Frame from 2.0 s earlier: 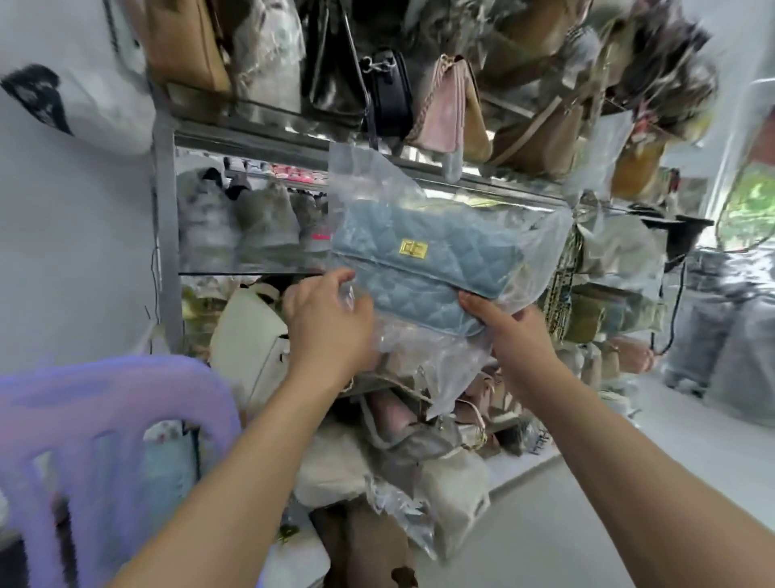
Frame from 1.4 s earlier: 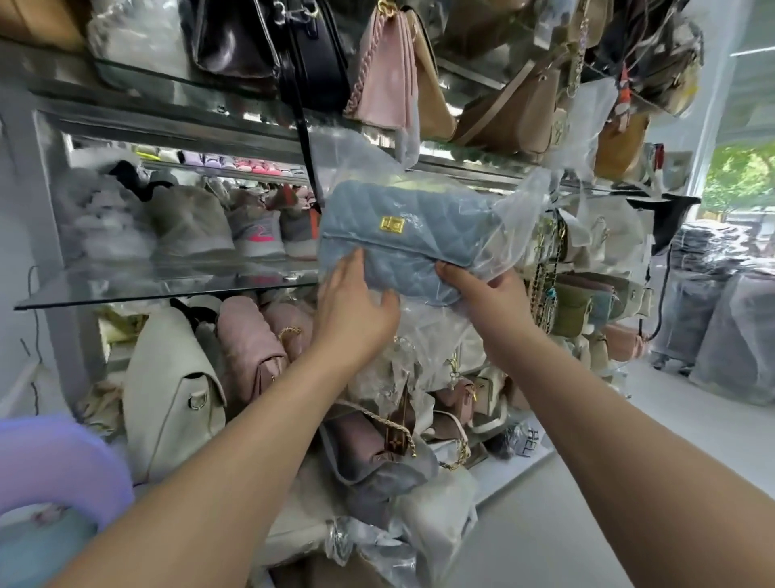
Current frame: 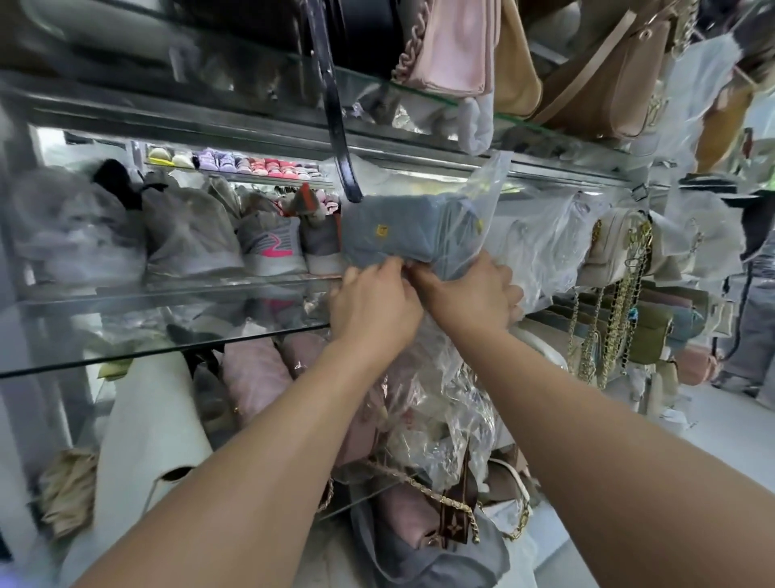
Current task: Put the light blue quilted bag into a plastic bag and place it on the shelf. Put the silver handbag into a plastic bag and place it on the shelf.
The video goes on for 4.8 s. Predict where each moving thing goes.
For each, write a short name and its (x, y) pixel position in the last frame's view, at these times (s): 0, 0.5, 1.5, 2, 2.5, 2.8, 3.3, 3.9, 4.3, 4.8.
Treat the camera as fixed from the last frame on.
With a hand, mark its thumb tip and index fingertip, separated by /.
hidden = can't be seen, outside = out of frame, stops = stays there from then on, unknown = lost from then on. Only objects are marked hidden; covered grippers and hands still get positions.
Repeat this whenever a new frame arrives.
light blue quilted bag in plastic wrap: (406, 240) (387, 255) stops
left hand: (399, 279)/(397, 273) (385, 301)/(384, 289) unknown
right hand: (411, 259)/(461, 260) (445, 281)/(476, 277) unknown

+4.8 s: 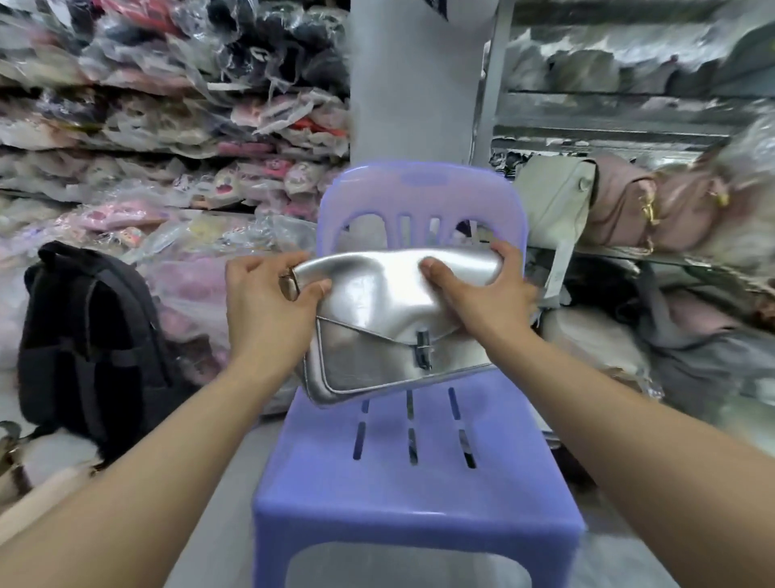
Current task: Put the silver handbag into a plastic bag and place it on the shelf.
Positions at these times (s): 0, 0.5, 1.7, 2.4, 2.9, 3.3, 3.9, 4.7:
silver handbag with chain strap: (400, 321) (424, 357) (447, 373) stops
clear plastic bag: outside outside outside outside (629, 524) (594, 363) (442, 266) (241, 280)
left hand: (325, 281)/(312, 257) (362, 318)/(326, 289) (646, 466)/(655, 451) outside (655, 391)/(667, 405) (749, 318)/(616, 279) (405, 274)/(465, 276) (314, 240)/(287, 232)
right hand: (424, 260)/(488, 238) (460, 318)/(515, 301) (626, 466)/(641, 467) outside (651, 391)/(650, 386) (646, 290)/(675, 266) (527, 234)/(489, 201) (240, 337)/(239, 300)

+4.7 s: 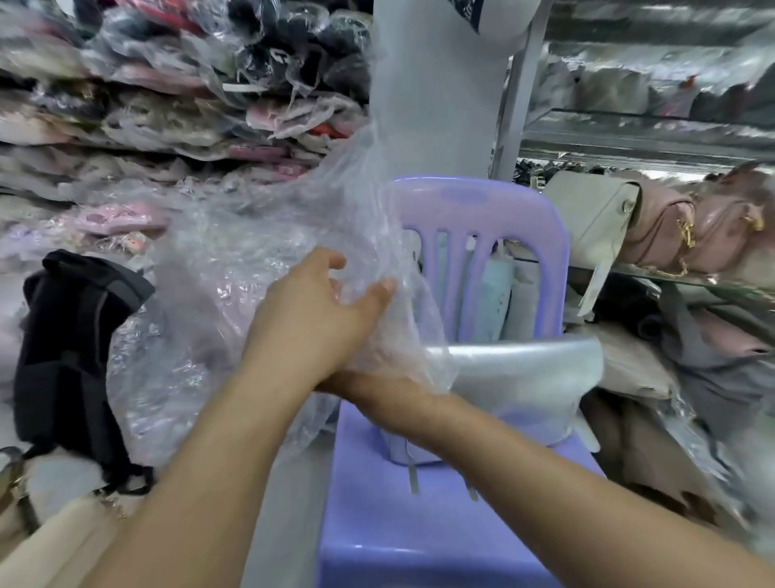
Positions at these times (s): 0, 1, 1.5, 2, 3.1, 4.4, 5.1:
silver handbag with chain strap: (496, 398) (482, 400) (516, 403) (501, 390) (468, 371) (464, 358) (464, 360)
clear plastic bag: (272, 297) (296, 328) (261, 391) (322, 379) (286, 217) (470, 235) (449, 266)
left hand: (392, 270)/(351, 257) (221, 307)/(248, 265) (235, 351)/(257, 325) (326, 287)/(341, 296) (403, 274)/(422, 264) (445, 290)/(377, 270) (456, 368)/(393, 313)
right hand: (307, 372)/(305, 332) (451, 400)/(454, 350) (478, 366)/(536, 347) (478, 323)/(527, 343) (453, 286)/(468, 275) (509, 310)/(503, 331) (511, 399)/(490, 377)

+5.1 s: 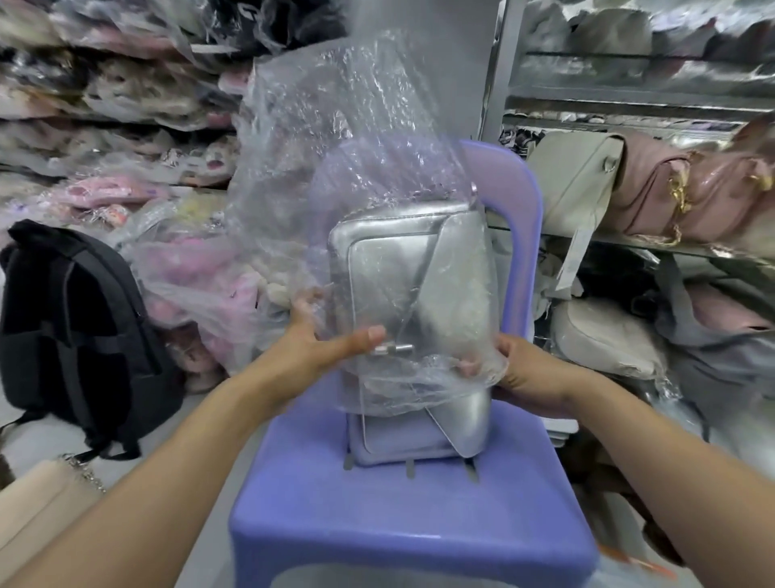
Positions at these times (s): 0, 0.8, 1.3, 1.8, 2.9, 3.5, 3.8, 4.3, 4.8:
silver handbag with chain strap: (414, 333) (407, 333) (411, 333) (409, 330) (404, 329) (402, 332) (407, 333) (408, 342) (438, 256)
clear plastic bag: (363, 224) (354, 234) (348, 222) (351, 254) (387, 292) (398, 337) (390, 341) (401, 357) (435, 269)
left hand: (382, 339)/(335, 281) (378, 369)/(351, 320) (347, 304)/(328, 291) (389, 336)/(373, 312) (322, 319)/(331, 304) (380, 398)/(359, 397) (316, 351)/(286, 302) (379, 317)/(350, 302) (377, 232)/(405, 240)
right hand: (450, 374)/(440, 352) (476, 390)/(450, 307) (445, 273)/(469, 253) (445, 310)/(465, 296) (436, 354)/(455, 329) (452, 355)/(460, 331) (449, 384)/(448, 359) (462, 331)/(466, 355) (507, 205)/(466, 227)

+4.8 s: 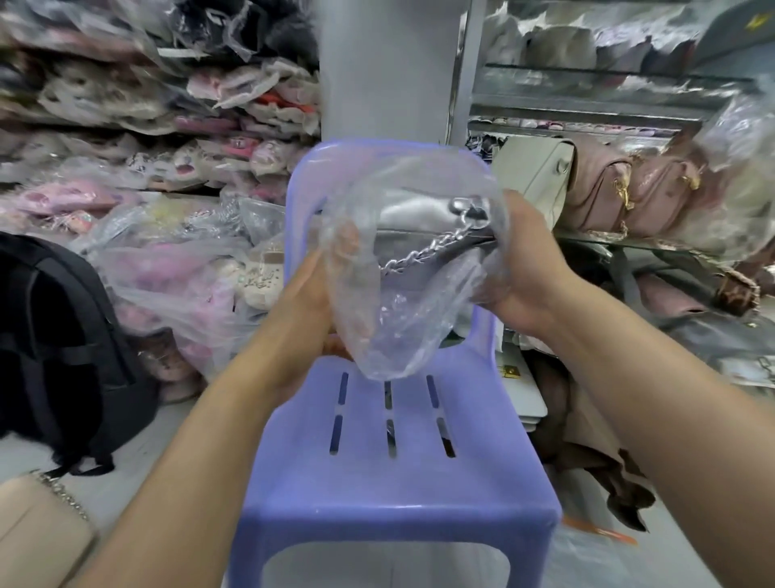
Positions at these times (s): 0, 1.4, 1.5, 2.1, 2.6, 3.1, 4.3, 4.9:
silver handbag with chain strap: (412, 249) (375, 299) (377, 301) (406, 304) (386, 306) (394, 314) stops
clear plastic bag: (409, 261) (362, 254) (363, 257) (387, 250) (377, 274) (385, 277) (394, 273) (395, 295)
left hand: (356, 226)/(381, 234) (302, 206)/(305, 214) (304, 206)/(297, 200) (248, 138)/(232, 143) (273, 160)/(312, 173) (343, 177)/(358, 163) (381, 161)/(404, 172) (413, 218)/(416, 165)
right hand: (472, 202)/(436, 223) (424, 154)/(472, 154) (417, 157)/(449, 159) (510, 137)/(484, 150) (485, 162)/(490, 170) (375, 190)/(432, 126) (436, 135)/(435, 122) (364, 146)/(377, 216)

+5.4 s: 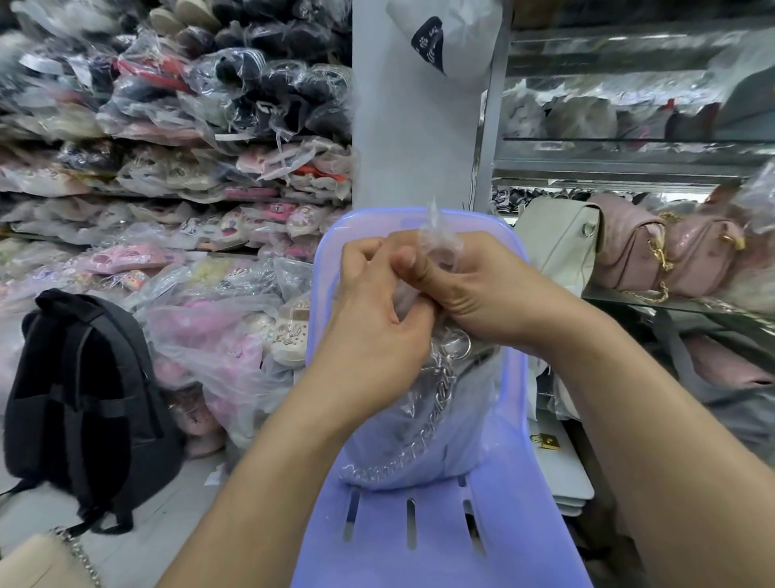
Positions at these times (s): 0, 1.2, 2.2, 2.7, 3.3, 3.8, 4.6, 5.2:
silver handbag with chain strap: (424, 400) (406, 397) (401, 381) (409, 360) (402, 359) (412, 359) (475, 398) (513, 307)
clear plastic bag: (424, 376) (406, 377) (396, 365) (405, 344) (399, 349) (409, 355) (471, 394) (526, 312)
left hand: (436, 286)/(452, 238) (389, 289)/(381, 256) (408, 267)/(413, 269) (404, 231)/(413, 231) (364, 247)/(365, 244) (368, 240)/(367, 261) (389, 324)/(402, 338) (442, 275)/(397, 291)
right hand: (389, 251)/(385, 297) (386, 294)/(400, 295) (412, 267)/(435, 258) (443, 257)/(454, 267) (457, 271)/(469, 275) (456, 269)/(468, 279) (512, 357)/(500, 341) (630, 306)/(616, 296)

